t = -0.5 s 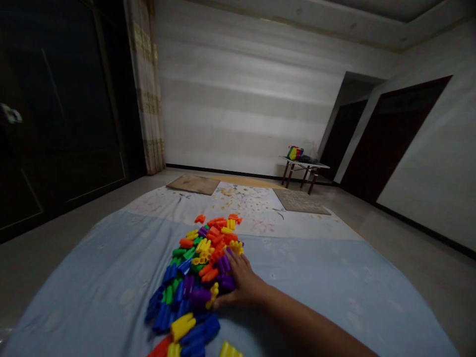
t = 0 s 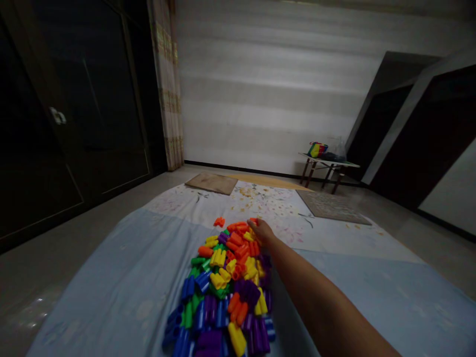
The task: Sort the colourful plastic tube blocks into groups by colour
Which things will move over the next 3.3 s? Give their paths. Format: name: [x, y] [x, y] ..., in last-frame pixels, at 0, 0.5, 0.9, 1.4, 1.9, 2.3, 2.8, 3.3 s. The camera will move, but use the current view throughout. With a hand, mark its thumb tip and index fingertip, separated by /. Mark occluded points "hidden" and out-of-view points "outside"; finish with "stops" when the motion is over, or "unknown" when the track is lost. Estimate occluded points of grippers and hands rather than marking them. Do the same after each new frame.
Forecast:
pile of colourful plastic tube blocks: [225, 286] [226, 288] [228, 290] [220, 277] [205, 272] [201, 275] [203, 273] [207, 292]
right hand: [245, 219]/[249, 219] [295, 274]/[293, 261] [313, 301]/[310, 281] stops

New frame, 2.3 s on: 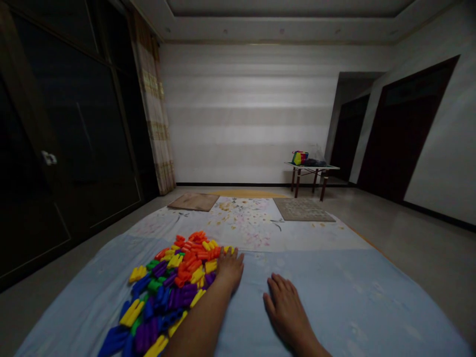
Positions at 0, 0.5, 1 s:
pile of colourful plastic tube blocks: [170, 288] [169, 284] [164, 296]
left hand: [241, 263]/[243, 255] [202, 265]/[204, 258] [207, 349]/[213, 317]

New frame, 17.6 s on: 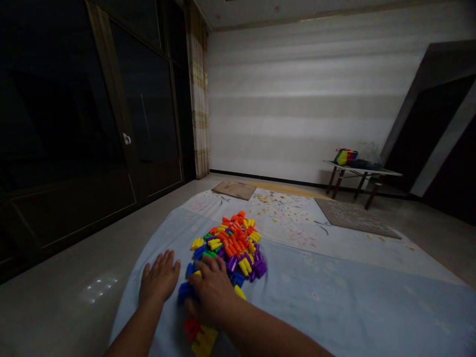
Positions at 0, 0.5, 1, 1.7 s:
pile of colourful plastic tube blocks: [227, 258] [237, 254] [253, 258] [253, 256]
right hand: [185, 308]/[187, 280] [204, 286]/[211, 272] [227, 304]/[228, 285] [293, 291]/[286, 280]

